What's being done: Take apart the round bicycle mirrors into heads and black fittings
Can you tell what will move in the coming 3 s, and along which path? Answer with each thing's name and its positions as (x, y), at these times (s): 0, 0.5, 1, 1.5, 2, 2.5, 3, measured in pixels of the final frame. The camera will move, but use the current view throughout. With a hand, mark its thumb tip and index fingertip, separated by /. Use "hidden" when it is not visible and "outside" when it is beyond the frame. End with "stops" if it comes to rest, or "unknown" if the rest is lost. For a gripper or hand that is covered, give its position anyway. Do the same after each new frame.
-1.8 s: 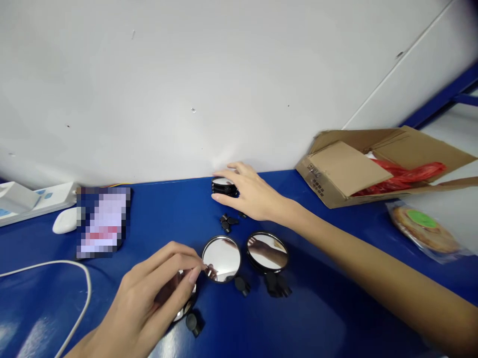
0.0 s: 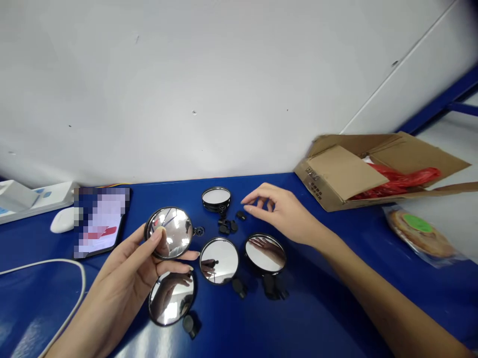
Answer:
round mirror head with black rim: (170, 233) (168, 248) (170, 259) (169, 257) (170, 259) (173, 259) (178, 268)
small black plastic fitting: (240, 215) (241, 205) (218, 254) (217, 257) (216, 260) (216, 262) (216, 268)
left hand: (171, 228)/(177, 228) (191, 248)/(184, 238) (184, 265)/(184, 251) (185, 263)/(183, 256) (186, 262)/(179, 273) (187, 256)/(182, 268) (194, 267)/(185, 285)
right hand: (246, 205)/(244, 204) (238, 213)/(239, 210) (209, 268)/(218, 250) (208, 275)/(219, 256) (210, 273)/(217, 262) (215, 271)/(216, 260) (212, 281)/(213, 269)

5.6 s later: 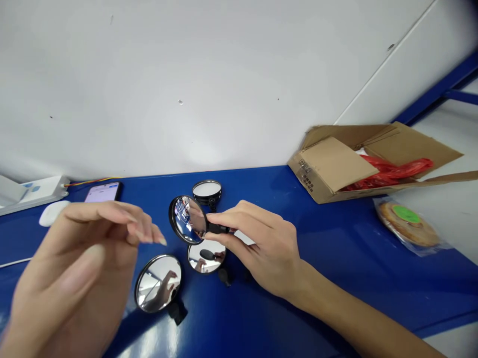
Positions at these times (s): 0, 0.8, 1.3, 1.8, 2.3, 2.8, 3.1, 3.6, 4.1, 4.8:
round mirror head with black rim: (187, 220) (177, 229) (173, 233) (183, 247) (204, 249) (207, 250) stops
small black plastic fitting: (216, 228) (208, 238) (202, 252) (209, 262) (216, 270) (222, 278) (224, 277) stops
left hand: (121, 226)/(116, 220) (182, 224)/(177, 242) (177, 221)/(187, 231) (179, 225)/(189, 220) (183, 234)/(189, 232) (194, 247)/(205, 237) (196, 243)/(207, 236) (194, 243)/(204, 236) (190, 240)/(200, 236) (190, 232)/(205, 209)
right hand: (207, 233)/(207, 224) (196, 245)/(201, 235) (209, 240)/(198, 240) (208, 242)/(195, 243) (215, 253)/(214, 261) (206, 284)/(209, 257) (198, 275)/(213, 248) (232, 207)/(228, 211) (235, 211)/(227, 207) (224, 217)/(220, 222)

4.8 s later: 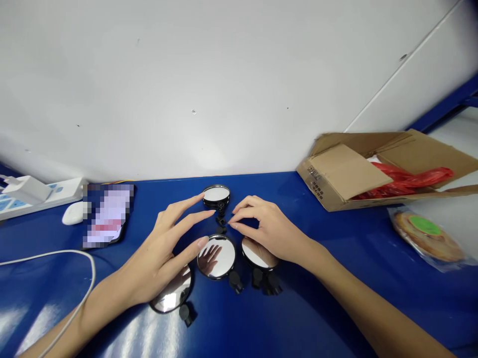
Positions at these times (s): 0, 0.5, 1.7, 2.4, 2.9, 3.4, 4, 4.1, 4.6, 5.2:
round mirror head with black rim: (217, 194) (216, 193) (179, 208) (185, 224) (189, 231) (185, 227) (190, 225) (189, 225) (191, 229) (193, 232)
small black plastic fitting: (231, 223) (247, 210) (239, 213) (238, 224) (229, 237) (224, 237) (228, 229) (229, 229) (227, 235) (226, 234)
left hand: (200, 236)/(214, 214) (209, 204)/(222, 194) (175, 201)/(183, 208) (189, 216)/(181, 193) (183, 221)/(164, 228) (179, 221)/(156, 229) (186, 223)/(181, 204) (187, 226)/(183, 205) (187, 230)/(186, 208) (190, 232)/(183, 205)
right hand: (232, 222)/(228, 227) (246, 212)/(237, 211) (236, 215)/(224, 213) (223, 233)/(226, 226) (213, 245)/(206, 241) (213, 245)/(209, 240) (218, 236)/(213, 232) (219, 235)/(214, 230) (220, 240)/(214, 238) (218, 240)/(216, 238)

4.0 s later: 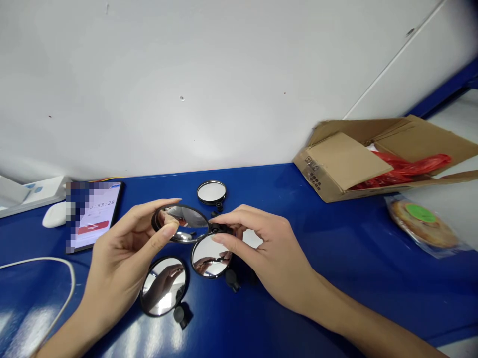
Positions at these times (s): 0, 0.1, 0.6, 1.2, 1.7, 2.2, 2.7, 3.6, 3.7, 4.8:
round mirror head with black rim: (181, 224) (180, 224) (183, 227) (186, 230) (183, 225) (184, 227) (185, 229) (186, 231) (186, 232) (169, 292)
small black plastic fitting: (220, 229) (220, 228) (222, 235) (222, 234) (216, 231) (219, 232) (218, 236) (218, 243) (218, 244) hidden
left hand: (176, 222)/(171, 201) (178, 225)/(173, 202) (178, 229)/(177, 205) (182, 231)/(174, 202) (183, 220)/(181, 200) (185, 220)/(184, 202) (184, 220)/(184, 204) (187, 221)/(189, 205) (187, 222)/(189, 206) (173, 219)/(160, 245)
right hand: (212, 234)/(207, 229) (213, 233)/(207, 227) (214, 237)/(208, 236) (212, 238)/(209, 237) (216, 236)/(209, 226) (218, 232)/(213, 229) (218, 238)/(208, 233) (214, 244)/(213, 238) (212, 245)/(212, 240) (193, 308)/(206, 336)

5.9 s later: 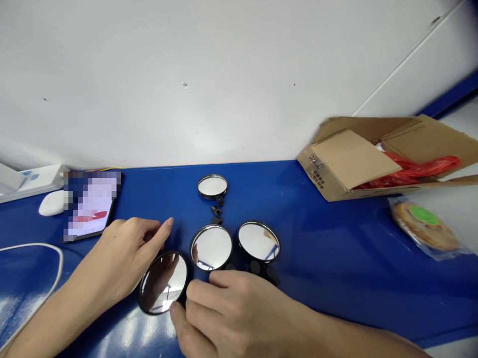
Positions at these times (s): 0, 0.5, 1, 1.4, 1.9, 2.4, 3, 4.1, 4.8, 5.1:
round mirror head with black rim: (212, 185) (212, 185) (212, 185) (212, 185) (212, 185) (212, 185) (212, 185) (178, 225) (175, 218) (170, 215)
small black plastic fitting: (217, 211) (217, 211) (217, 211) (217, 211) (217, 211) (217, 211) (221, 191) (215, 212) stops
left hand: (179, 221)/(150, 260) (180, 221)/(150, 255) (178, 222)/(152, 252) (178, 224)/(153, 252) (178, 224)/(154, 252) (177, 224)/(154, 252) (176, 224)/(154, 251) (187, 223)/(186, 220) (184, 221)/(181, 217) (181, 217)/(177, 213)
right hand: (191, 309)/(209, 342) (176, 323)/(190, 308) (241, 199)/(228, 185) (234, 208)/(215, 202) (237, 207)/(216, 203) (235, 209)/(217, 205) (238, 193)/(228, 193) (209, 247)/(197, 252) (222, 236)/(202, 240) (232, 210)/(215, 211)

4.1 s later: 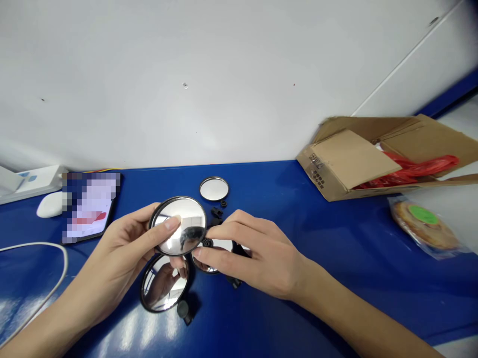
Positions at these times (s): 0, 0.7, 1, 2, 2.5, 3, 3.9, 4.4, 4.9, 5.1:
round mirror head with black rim: (178, 226) (175, 219) (171, 216) (171, 218) (171, 218) (171, 219) (173, 220) (176, 224) (179, 226) (180, 227)
left hand: (188, 224)/(187, 221) (185, 222)/(181, 218) (182, 218)/(178, 214) (185, 218)/(179, 218) (184, 211)/(180, 219) (184, 211)/(181, 219) (189, 215)/(180, 223) (190, 217)/(182, 226) (187, 219)/(185, 223) (189, 221)/(186, 224)
right hand: (210, 248)/(198, 253) (224, 237)/(203, 242) (233, 211)/(216, 212) (228, 214)/(216, 214) (225, 217)/(213, 217) (226, 217)/(214, 215) (222, 226)/(212, 227) (220, 229)/(210, 228) stops

